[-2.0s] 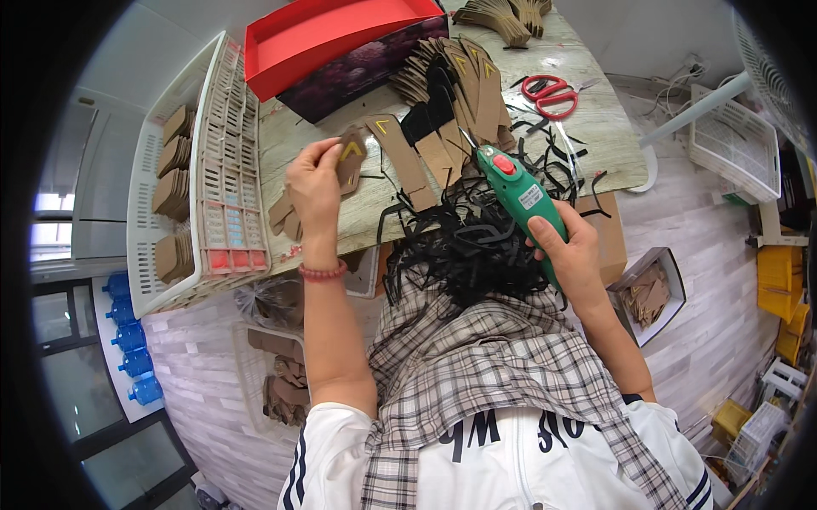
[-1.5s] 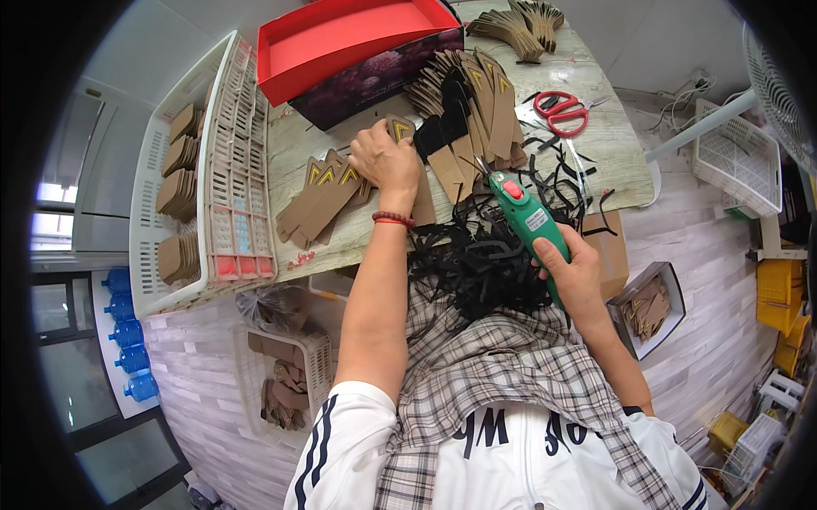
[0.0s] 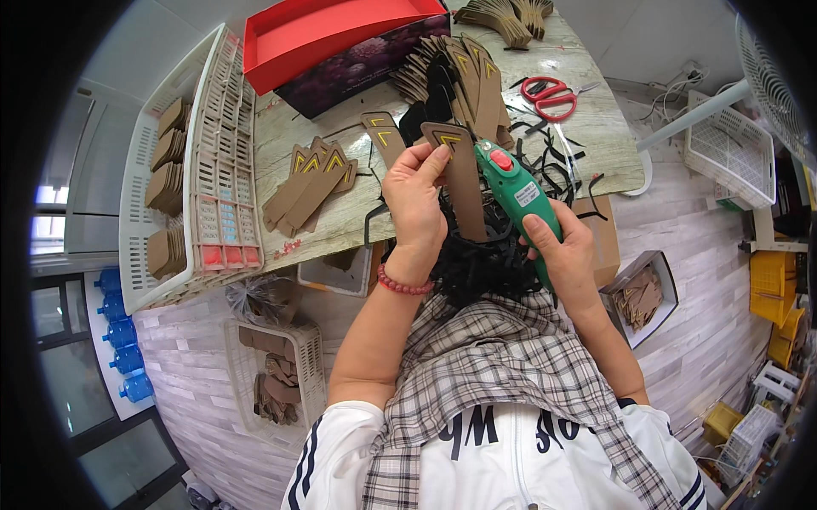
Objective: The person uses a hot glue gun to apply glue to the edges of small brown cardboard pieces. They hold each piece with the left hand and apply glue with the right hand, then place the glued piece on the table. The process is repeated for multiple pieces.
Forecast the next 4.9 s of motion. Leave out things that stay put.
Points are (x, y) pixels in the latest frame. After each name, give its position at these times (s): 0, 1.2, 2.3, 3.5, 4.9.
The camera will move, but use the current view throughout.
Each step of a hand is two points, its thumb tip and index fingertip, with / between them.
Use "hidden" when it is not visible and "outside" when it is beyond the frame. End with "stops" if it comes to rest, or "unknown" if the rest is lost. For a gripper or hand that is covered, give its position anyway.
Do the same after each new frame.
green electric cutter: (521, 195) (521, 197) (502, 201) (512, 205) (506, 208)
brown piece with yellow chevron: (461, 178) (337, 166) (303, 187) (303, 187) hidden
brown piece with yellow chevron: (391, 150) (391, 150) (429, 154) (431, 168) (304, 191)
left hand: (441, 145)/(442, 143) (341, 146)/(339, 142) (404, 137)/(400, 138) (421, 150)/(423, 139) (375, 124)/(363, 123)
right hand: (525, 218)/(524, 206) (525, 216)/(524, 205) (505, 222)/(507, 210) (517, 227)/(518, 214) (513, 228)/(513, 217)

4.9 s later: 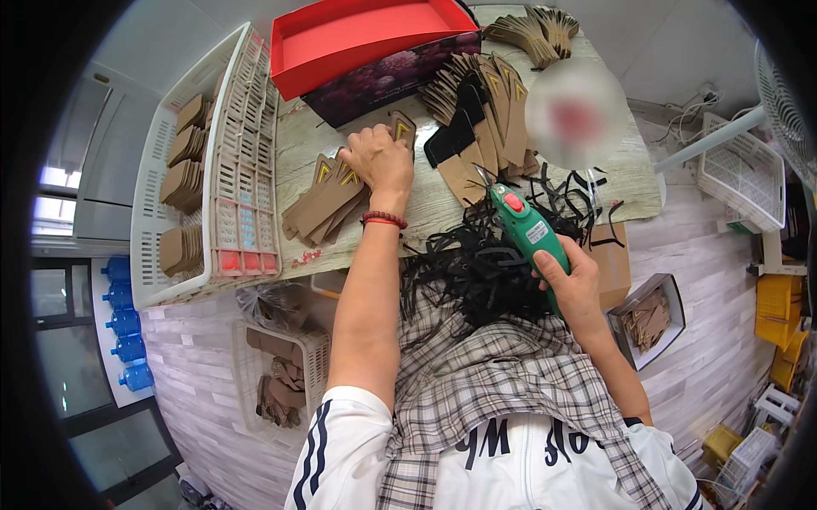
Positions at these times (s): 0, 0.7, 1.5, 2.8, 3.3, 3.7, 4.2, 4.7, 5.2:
brown piece with yellow chevron: (400, 145) (482, 183) (492, 207) (470, 195) (342, 192) (338, 204) stops
brown piece with yellow chevron: hidden (405, 184) (405, 184) (405, 184) (405, 184) (401, 174) (445, 195) (475, 197) (486, 214)
left hand: (402, 137)/(390, 136) (451, 156)/(446, 155) (471, 172)/(469, 170) (466, 177)/(470, 170) (359, 159)/(340, 146) (424, 160)/(415, 149) (423, 156)/(418, 150) (448, 165)/(442, 165) (466, 179)/(462, 178)

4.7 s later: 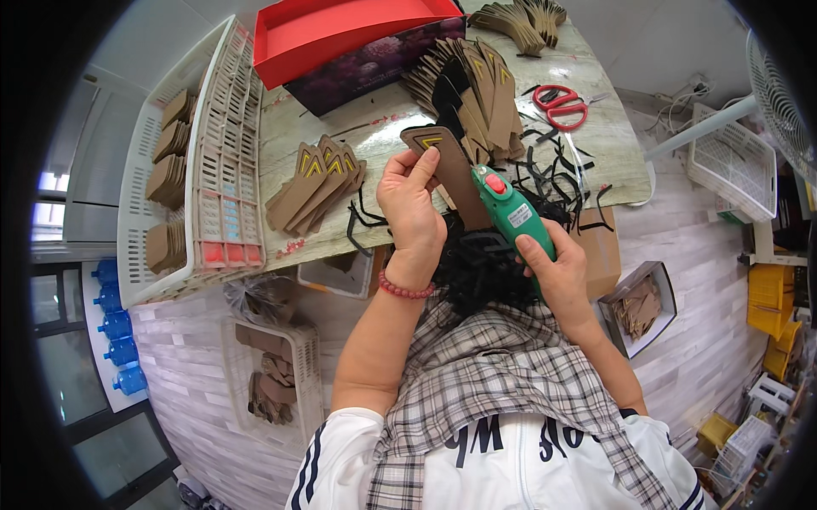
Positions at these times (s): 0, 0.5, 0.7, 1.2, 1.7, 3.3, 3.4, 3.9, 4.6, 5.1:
brown piece with yellow chevron: (454, 175) (468, 193) (466, 196) (446, 178) (453, 187) (331, 199) stops
brown piece with yellow chevron: hidden hidden hidden hidden hidden (427, 167) (431, 166) (463, 169) (464, 184) (457, 176)
left hand: (430, 149)/(424, 149) (449, 163)/(444, 162) (448, 165)/(446, 160) (433, 156)/(437, 146) (447, 168)/(449, 158) (415, 148)/(413, 141) (417, 147)/(415, 140) (443, 146)/(437, 144) (456, 160)/(459, 153) (456, 156)/(460, 149)

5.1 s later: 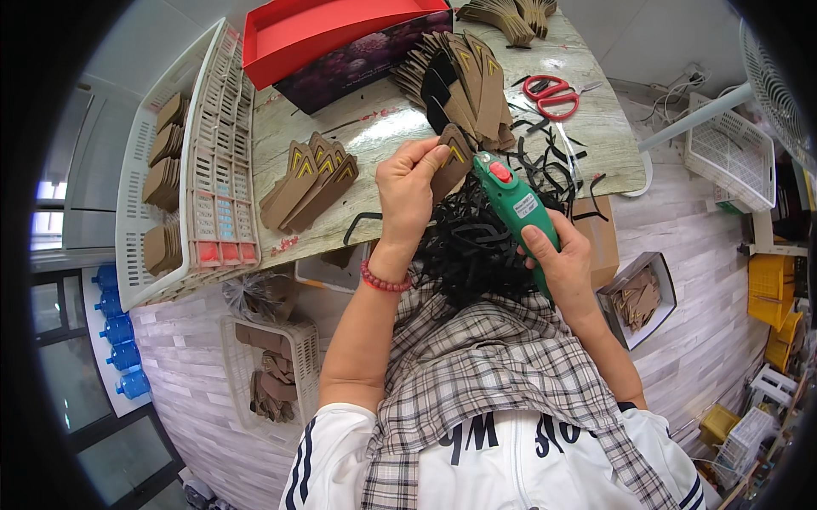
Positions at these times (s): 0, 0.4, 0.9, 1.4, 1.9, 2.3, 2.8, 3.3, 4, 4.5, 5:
brown piece with yellow chevron: (446, 168) (449, 176) (428, 168) (375, 167) (316, 176) stops
brown piece with yellow chevron: hidden hidden hidden hidden (440, 125) (434, 152) (461, 159) (465, 172) (450, 158) (457, 170) (426, 175)
left hand: (444, 149)/(448, 141) (453, 158)/(457, 150) (441, 151)/(434, 153) (387, 150)/(381, 153) (442, 121)/(420, 123) (415, 134)/(419, 133) (446, 143)/(449, 143) (456, 155)/(464, 152) (447, 142)/(456, 134) (457, 158)/(463, 151) (427, 159)/(434, 153)

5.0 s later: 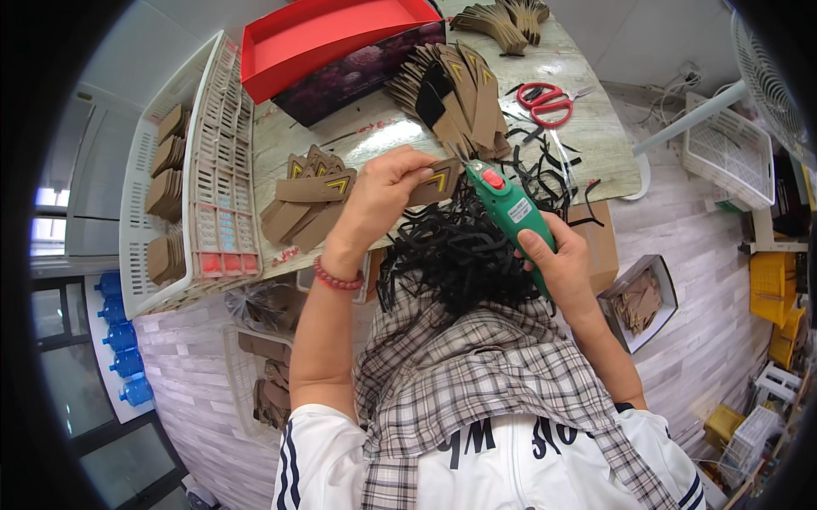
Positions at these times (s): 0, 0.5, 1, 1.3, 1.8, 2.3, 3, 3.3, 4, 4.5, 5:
brown piece with yellow chevron: (421, 186) (313, 185) stops
brown piece with yellow chevron: hidden (435, 112) (424, 160) (438, 162) (454, 161) (465, 173) (446, 162) (451, 170) (401, 172) (405, 167) (422, 181)
left hand: (422, 171)/(429, 164) (445, 111)/(408, 109) (407, 136)/(418, 133) (417, 139)/(420, 136) (435, 141)/(435, 142) (451, 156)/(453, 154) (439, 149)/(442, 138) (446, 157)/(450, 146) (398, 155)/(404, 150) (407, 151)/(408, 149) (427, 167)/(429, 164)

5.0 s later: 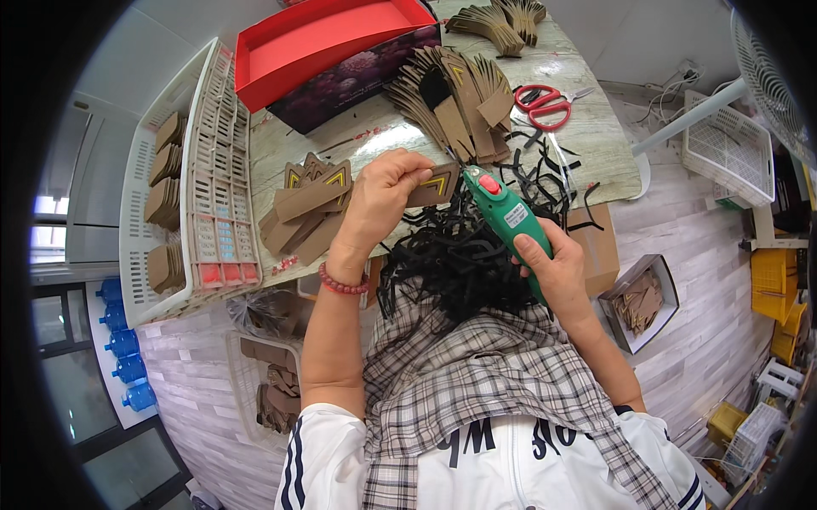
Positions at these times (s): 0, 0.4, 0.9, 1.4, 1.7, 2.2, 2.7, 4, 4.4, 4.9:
green electric cutter: (509, 217) (516, 215) (516, 213) (501, 208) (510, 206) (520, 201) (516, 207) (536, 205) (516, 207) (509, 209)
brown piece with yellow chevron: (420, 189) (318, 189) (297, 197) (297, 197) (297, 197) (297, 197) (297, 197) hidden hidden hidden
brown piece with yellow chevron: hidden hidden (424, 128) (436, 162) (453, 164) (464, 181) (442, 162) (301, 185) stops
brown piece with yellow chevron: hidden hidden hidden hidden hidden hidden hidden (469, 112) (431, 140) (435, 161)
left hand: (425, 175)/(427, 171) (338, 143)/(333, 141) (411, 108)/(411, 110) (409, 136)/(408, 137) (431, 140)/(430, 143) (448, 157)/(451, 155) (433, 148)/(439, 139) (460, 100)/(441, 102) (405, 132)/(402, 133) (415, 133)/(407, 132)
right hand: (515, 237)/(514, 225) (522, 237)/(521, 225) (520, 233)/(520, 224) (506, 230)/(509, 218) (514, 228)/(515, 219) (522, 223)/(521, 216) (520, 230)/(519, 219) (539, 225)/(535, 220) (520, 226)/(520, 220) (513, 230)/(514, 220)

